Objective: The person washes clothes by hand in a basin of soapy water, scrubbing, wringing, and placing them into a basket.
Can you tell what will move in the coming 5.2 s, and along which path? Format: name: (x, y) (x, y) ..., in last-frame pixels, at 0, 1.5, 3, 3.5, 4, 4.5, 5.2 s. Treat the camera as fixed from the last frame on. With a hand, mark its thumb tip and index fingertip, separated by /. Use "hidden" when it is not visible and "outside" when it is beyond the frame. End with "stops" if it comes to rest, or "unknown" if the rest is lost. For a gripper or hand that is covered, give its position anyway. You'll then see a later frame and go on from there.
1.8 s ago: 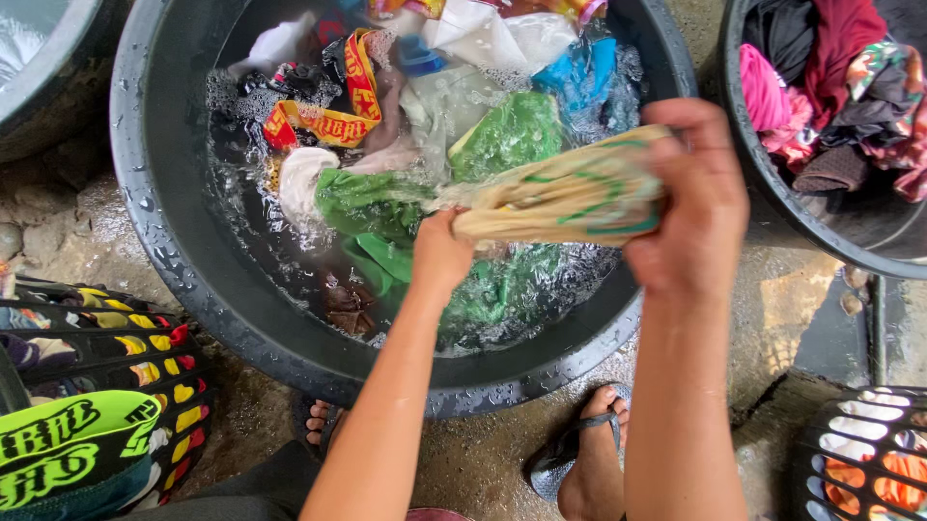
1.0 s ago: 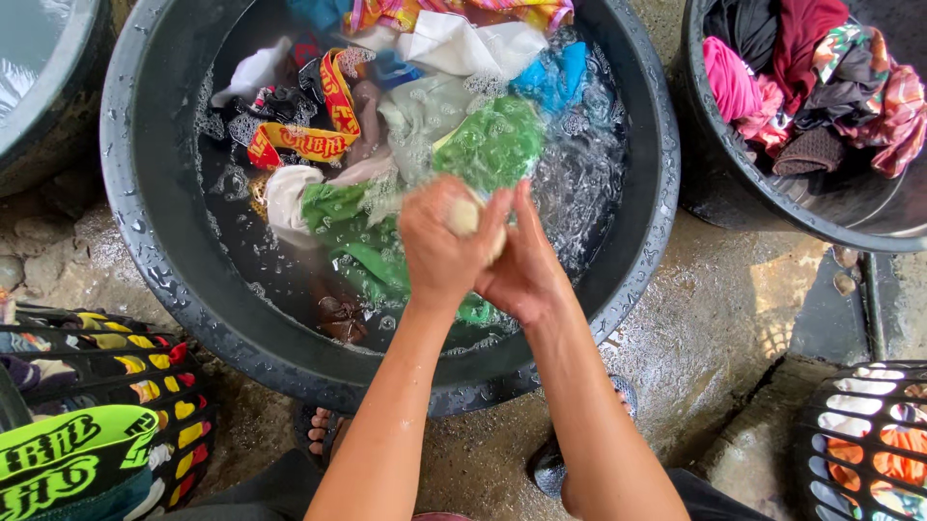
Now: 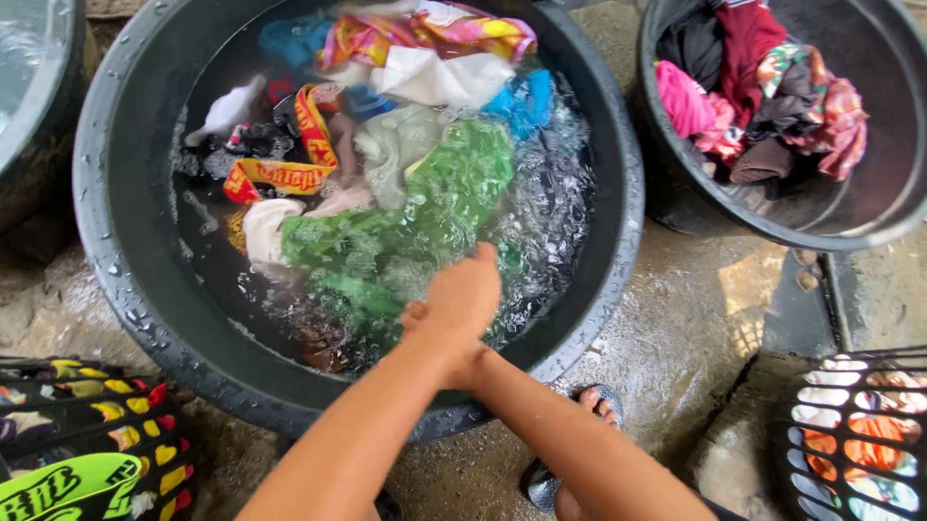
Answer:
green underwear with pale yellow trim: (461, 177) (451, 163) (435, 272) (446, 245) (431, 260) (502, 206) (476, 254)
left hand: (484, 269)/(478, 259) (381, 313)/(362, 308) (450, 224)/(439, 227) (383, 218)/(352, 199) (414, 294)/(383, 288) (509, 223)/(498, 199) (476, 204)/(460, 215)
right hand: (398, 360)/(397, 342) (450, 225)/(426, 188) (442, 269)/(437, 241) (532, 208)/(548, 200) (477, 246)/(485, 243) (550, 183)/(535, 192) (490, 181)/(447, 211)

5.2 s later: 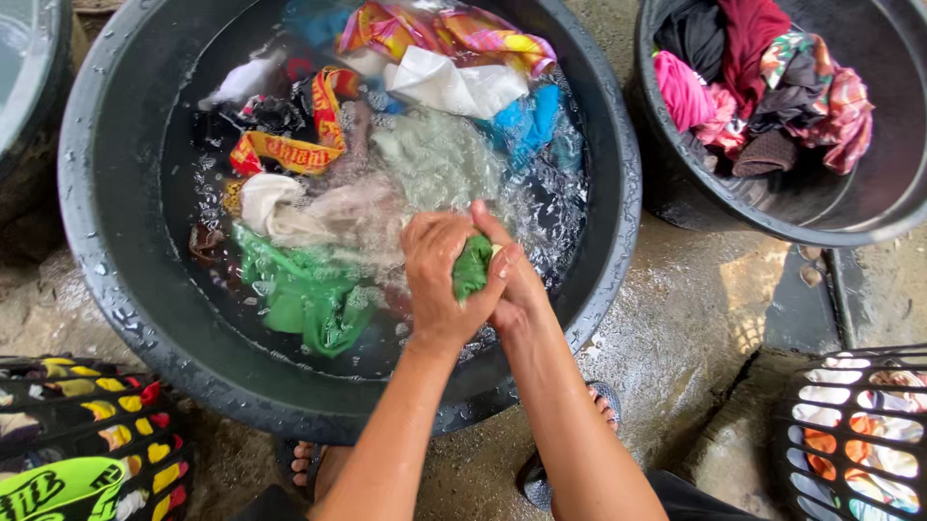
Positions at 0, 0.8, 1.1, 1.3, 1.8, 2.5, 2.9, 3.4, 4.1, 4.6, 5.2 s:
green underwear with pale yellow trim: (471, 268) (485, 294) (489, 301) (607, 240) outside stops
grey-green garment: (439, 162) (439, 162) (439, 162) (439, 162) (439, 162) (463, 189) (503, 265) (485, 249) (413, 281) (555, 251) (510, 257)
left hand: (471, 216)/(455, 226) (490, 317)/(489, 310) (512, 268)/(467, 265) (556, 161)/(569, 213) (600, 300)/(581, 277) (374, 266)/(347, 267) (452, 289)/(439, 222) (338, 242)/(317, 204) (310, 277)/(324, 273) (417, 272)/(408, 240) (415, 238)/(437, 230)
right hand: (488, 191)/(442, 221) (405, 384)/(383, 359) (425, 365)/(425, 349) (608, 284)/(634, 268) (867, 299)/(837, 295) (487, 259)/(491, 254) (520, 265)/(501, 260) (696, 182)/(726, 142) (486, 289)/(511, 256) (669, 186)/(662, 207) (560, 226)/(519, 215)

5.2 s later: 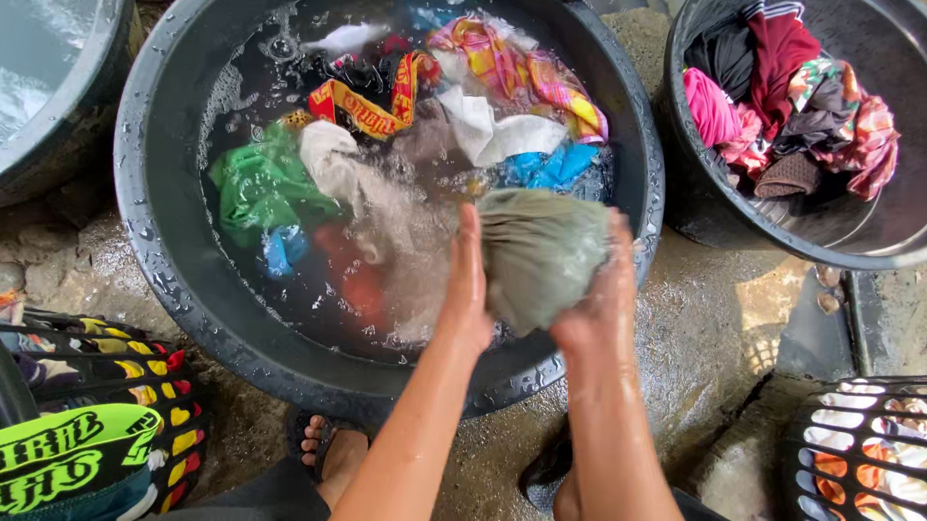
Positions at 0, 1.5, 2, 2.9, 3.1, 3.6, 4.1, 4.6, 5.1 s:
grey-green garment: (539, 256) hidden (631, 276) (866, 444) stops
blue underwear with yellow logo: (552, 166) (552, 166) (552, 166) (552, 166) (552, 166) (549, 217) (579, 291) (596, 267) (524, 251)
left hand: (462, 223)/(478, 219) (520, 317)/(518, 314) (510, 150)/(552, 240) (603, 290)/(591, 287) (499, 325)/(492, 292) (413, 259)/(369, 244) (482, 309)/(488, 294) (471, 222)/(473, 226) (384, 185)/(388, 178)
right hand: (607, 220)/(567, 207) (435, 375)/(420, 347) (549, 325)/(614, 249) (765, 277)/(783, 258) (518, 258)/(538, 222) (517, 290)/(526, 278) (666, 215)/(648, 236) (711, 265)/(742, 232) (682, 212)/(692, 188)

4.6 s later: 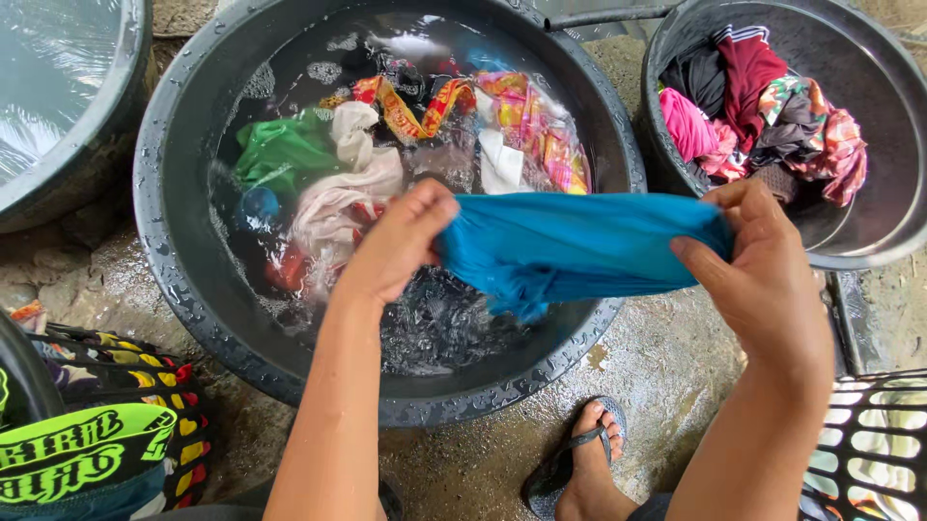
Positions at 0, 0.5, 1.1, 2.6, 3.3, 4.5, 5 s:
blue underwear with yellow logo: (572, 249) (508, 239) (450, 272) (443, 221) (469, 273) (448, 239) (457, 301)
left hand: (460, 216)/(462, 221) (380, 184)/(384, 177) (420, 263)/(405, 268) (444, 255)/(408, 264) (461, 249)/(474, 267) (419, 234)/(455, 233) (455, 251)/(476, 261)
right hand: (672, 240)/(697, 211) (650, 201)/(658, 180) (521, 253)/(516, 242) (480, 237)/(497, 213) (476, 222)/(484, 238) (391, 278)/(398, 285) (459, 218)/(462, 245)

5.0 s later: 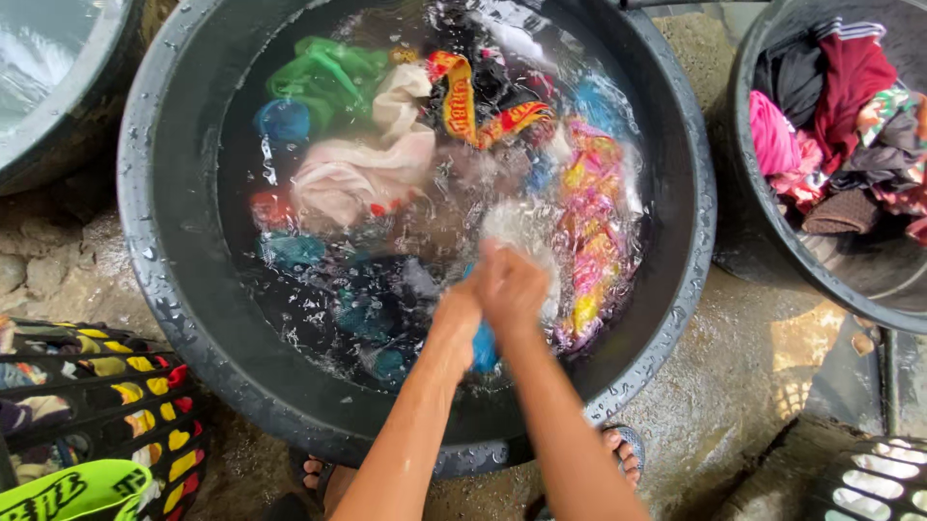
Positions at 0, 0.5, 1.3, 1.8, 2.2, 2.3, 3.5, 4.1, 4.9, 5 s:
blue underwear with yellow logo: (484, 342) (491, 320) (466, 248) (463, 265) (493, 320) (483, 261) (507, 282) (429, 284) (482, 290) (474, 333)
left hand: (481, 268)/(504, 278) (482, 267)/(498, 287) (459, 284)/(435, 270) (399, 229)/(433, 230) (474, 275)/(483, 299) (476, 274)/(480, 301) (469, 262)/(487, 268) (428, 275)/(432, 273) (446, 275)/(470, 257) (475, 283)/(485, 287)
right hand: (492, 235)/(492, 265) (496, 245)/(492, 270) (500, 256)/(516, 247) (506, 239)/(504, 252) (481, 243)/(487, 261) (471, 270)/(472, 286) (629, 217)/(616, 260) (487, 307)/(494, 298) (445, 283)/(450, 291) (479, 251)/(482, 264)

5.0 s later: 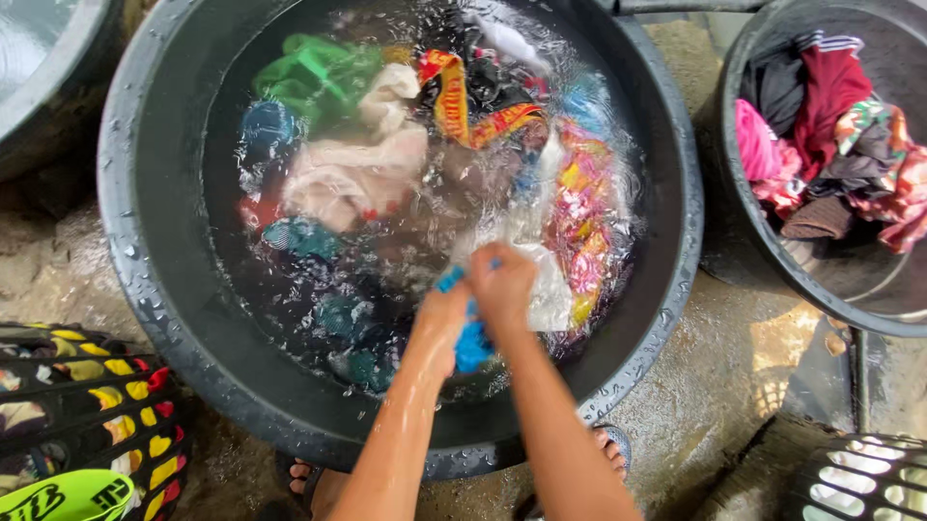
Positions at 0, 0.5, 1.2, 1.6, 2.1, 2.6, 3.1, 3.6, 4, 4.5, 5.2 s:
blue underwear with yellow logo: (469, 333) (481, 319) (513, 269) (480, 256) (445, 263) (461, 301) (475, 240) (454, 310) (552, 275) (498, 305) (465, 300)
left hand: (470, 282)/(480, 286) (490, 269)/(497, 287) (408, 221)/(426, 232) (423, 230)/(394, 239) (452, 251)/(453, 258) (438, 278)/(464, 289) (368, 297)/(381, 179) (433, 274)/(446, 272) (477, 241)/(483, 253) (491, 268)/(503, 286) (423, 259)/(412, 275)
right hand: (477, 250)/(480, 263) (503, 247)/(505, 266) (680, 218)/(644, 262) (582, 235)/(603, 231) (509, 320)/(509, 312) (523, 287)/(524, 261) (681, 298)/(676, 271) (520, 276)/(512, 256) (665, 262)/(622, 255) (480, 253)/(477, 267) (479, 274)/(499, 256)

